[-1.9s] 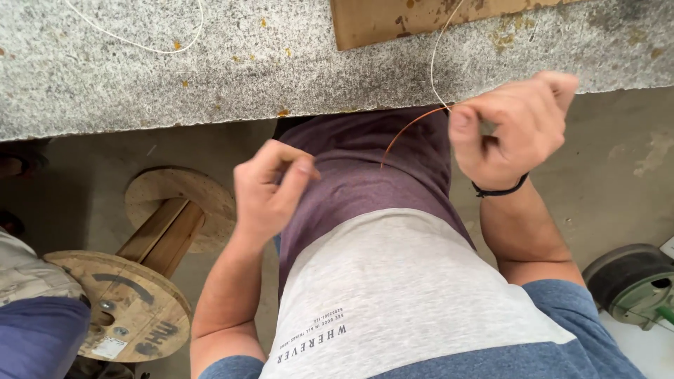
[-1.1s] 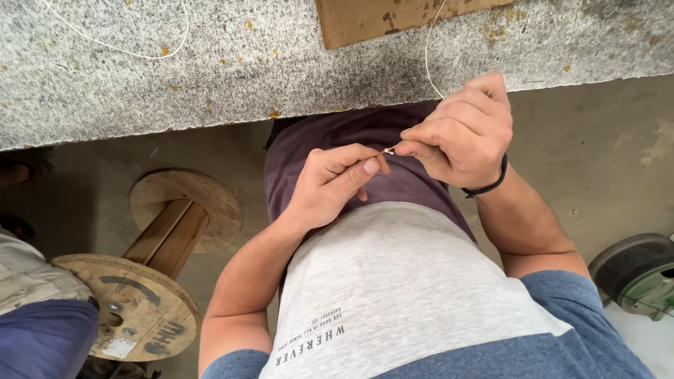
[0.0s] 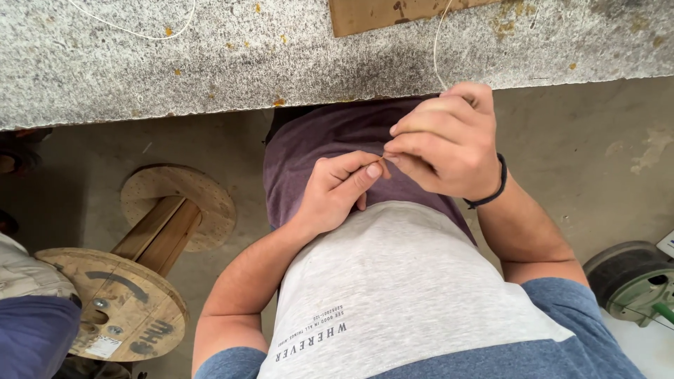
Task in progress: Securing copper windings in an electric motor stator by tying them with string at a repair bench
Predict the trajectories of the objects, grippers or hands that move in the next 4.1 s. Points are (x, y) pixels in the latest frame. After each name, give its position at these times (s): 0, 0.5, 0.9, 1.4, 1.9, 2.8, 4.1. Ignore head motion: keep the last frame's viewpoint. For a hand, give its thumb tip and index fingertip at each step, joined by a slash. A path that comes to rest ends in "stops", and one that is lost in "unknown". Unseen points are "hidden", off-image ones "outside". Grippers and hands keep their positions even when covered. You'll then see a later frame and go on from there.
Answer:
long white string: (436, 53) (435, 62) (442, 98) (468, 87) (470, 82) outside outside
copper wire needle: (381, 158) (384, 153) (379, 154) (392, 160) (381, 142) (412, 126) outside
left hand: (377, 167)/(386, 176) (375, 166)/(387, 171) (377, 162)/(389, 167) (382, 169)/(395, 174) (375, 155)/(386, 160) (356, 156)/(381, 148) outside
right hand: (389, 152)/(388, 146) (393, 136)/(397, 135) (385, 165)/(387, 156) (398, 144)/(401, 148) (394, 124)/(392, 122) (452, 101)/(453, 110) outside

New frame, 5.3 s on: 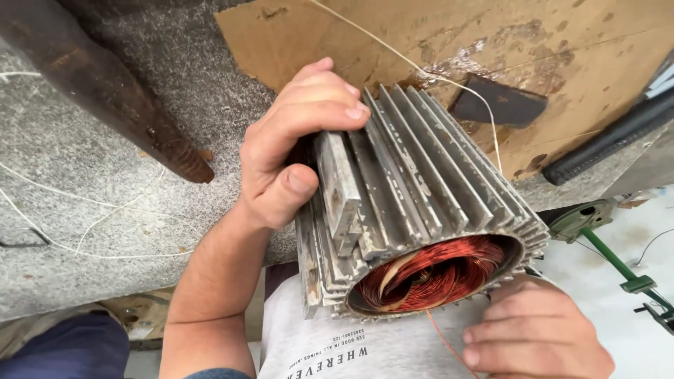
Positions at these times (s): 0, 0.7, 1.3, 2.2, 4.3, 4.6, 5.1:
finned motor stator with copper windings: (416, 216) (423, 220) (404, 215) (402, 214) (412, 195) stops
long white string: (484, 103) (392, 60) (307, 23) outside outside (443, 317) outside
copper wire needle: (447, 343) hidden hidden hidden hidden hidden (420, 337)
left hand: (303, 176)/(354, 119) (311, 181)/(367, 121) (307, 180)/(357, 122) (315, 175)/(354, 119) (524, 349)/(568, 370) (467, 371)/outside outside
right hand: (484, 362)/(463, 352) outside (450, 241)/(439, 276) (408, 214)/(431, 217) unknown

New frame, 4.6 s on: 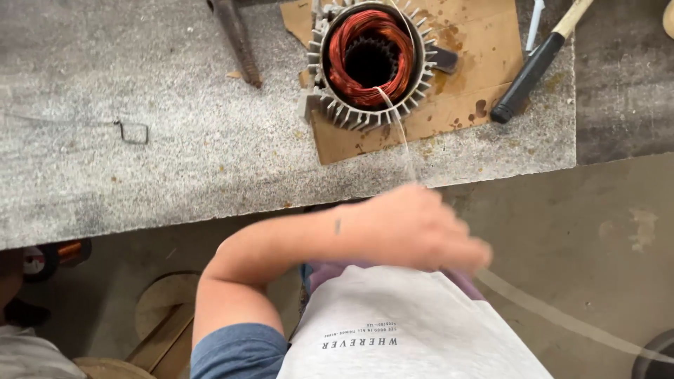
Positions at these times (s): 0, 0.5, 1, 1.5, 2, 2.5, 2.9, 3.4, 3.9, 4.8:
long white string: (405, 147) (303, 248) (263, 181) (63, 118) (174, 107) (258, 79) (321, 116) (404, 147) (376, 150) (371, 159)
copper wire needle: hidden (409, 233) (358, 251) (304, 194) (236, 121) (214, 118) (195, 116) stops
left hand: (457, 245)/(474, 251) outside outside outside (186, 185)/(171, 136) (201, 105)/(169, 74) (309, 152)/(306, 135) (373, 218)/(386, 210) (381, 222)/(393, 214) (395, 230)/(405, 226)

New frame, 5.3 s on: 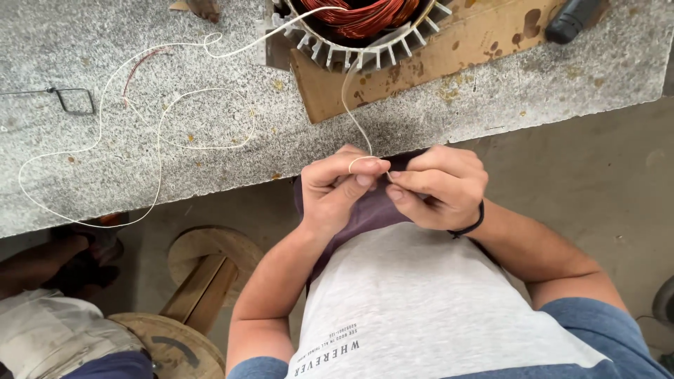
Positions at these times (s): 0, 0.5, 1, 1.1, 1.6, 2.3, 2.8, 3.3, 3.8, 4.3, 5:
long white string: (353, 118) (361, 134) (308, 103) (308, 107) (334, 121) (347, 121) (354, 121) (423, 99) (458, 105) (463, 106) (455, 100)
left hand: (371, 175)/(377, 163) (349, 210)/(361, 212) (336, 180)/(343, 171) (336, 185)/(343, 167) (326, 181)/(331, 180) (347, 195)/(335, 208) (341, 184)/(334, 196) (347, 172)/(341, 180) (339, 171)/(328, 182) (344, 176)/(333, 189) (343, 168)/(334, 182)
right hand: (390, 182)/(392, 180) (358, 171)/(358, 174) (365, 176)/(367, 184) (365, 176)/(365, 183) (352, 186)/(355, 185) (341, 180)/(341, 179) (340, 184)/(336, 179) (349, 169)/(343, 163) (347, 169)/(340, 164) (353, 163)/(352, 162) (350, 176)/(345, 164)

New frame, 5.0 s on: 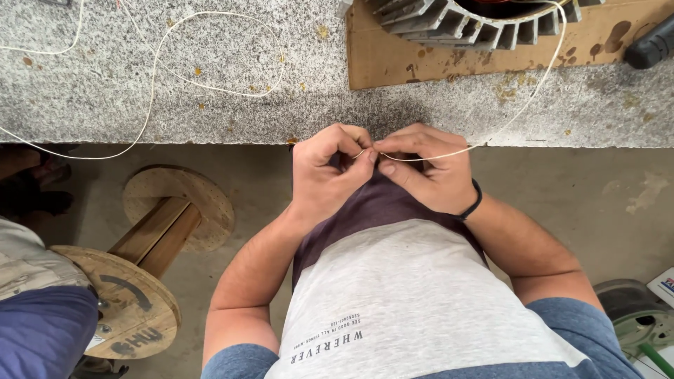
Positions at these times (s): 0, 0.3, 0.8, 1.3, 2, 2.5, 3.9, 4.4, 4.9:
long white string: (527, 105) (525, 108) (512, 99) (531, 109) (529, 112) (516, 113) (391, 86) (384, 73) (412, 97)
left hand: (374, 150)/(361, 164) (376, 154)/(365, 160) (381, 163)/(366, 161) (378, 153)/(367, 161) (387, 167)/(373, 161) (389, 177)/(374, 173) (384, 159)/(377, 157) (378, 146)/(375, 151) (390, 175)/(381, 172)
right hand: (381, 161)/(378, 146) (388, 148)/(380, 147) (388, 151)/(380, 152) (389, 152)/(384, 150) (382, 161)/(380, 157) (385, 175)/(392, 172) (384, 161)/(398, 162) (389, 158)/(396, 159) (395, 161)/(389, 164)

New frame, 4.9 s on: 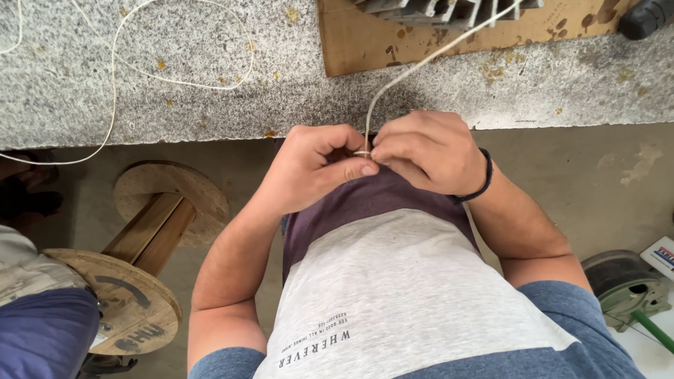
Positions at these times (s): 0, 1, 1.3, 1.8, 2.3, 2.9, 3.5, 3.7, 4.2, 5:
long white string: (395, 81) (441, 57) (442, 61) (440, 55) (435, 55) (428, 56) (432, 52) (438, 45) (442, 50) (443, 48)
left hand: (376, 166)/(366, 162) (363, 143)/(367, 139) (364, 141)/(363, 141) (366, 138)/(368, 140) (368, 135)/(365, 136) (369, 139)/(367, 138) (366, 135)/(367, 134) (359, 133)/(362, 131) (389, 154)/(387, 111) (379, 137)/(381, 131)
right hand: (379, 151)/(374, 154) (379, 142)/(380, 138) (378, 146)/(376, 142) (380, 139)/(383, 132) (381, 143)/(378, 139) (382, 130)/(378, 125) (383, 136)/(380, 130) (394, 135)/(393, 129) (393, 130)/(395, 123) (384, 136)/(384, 118)

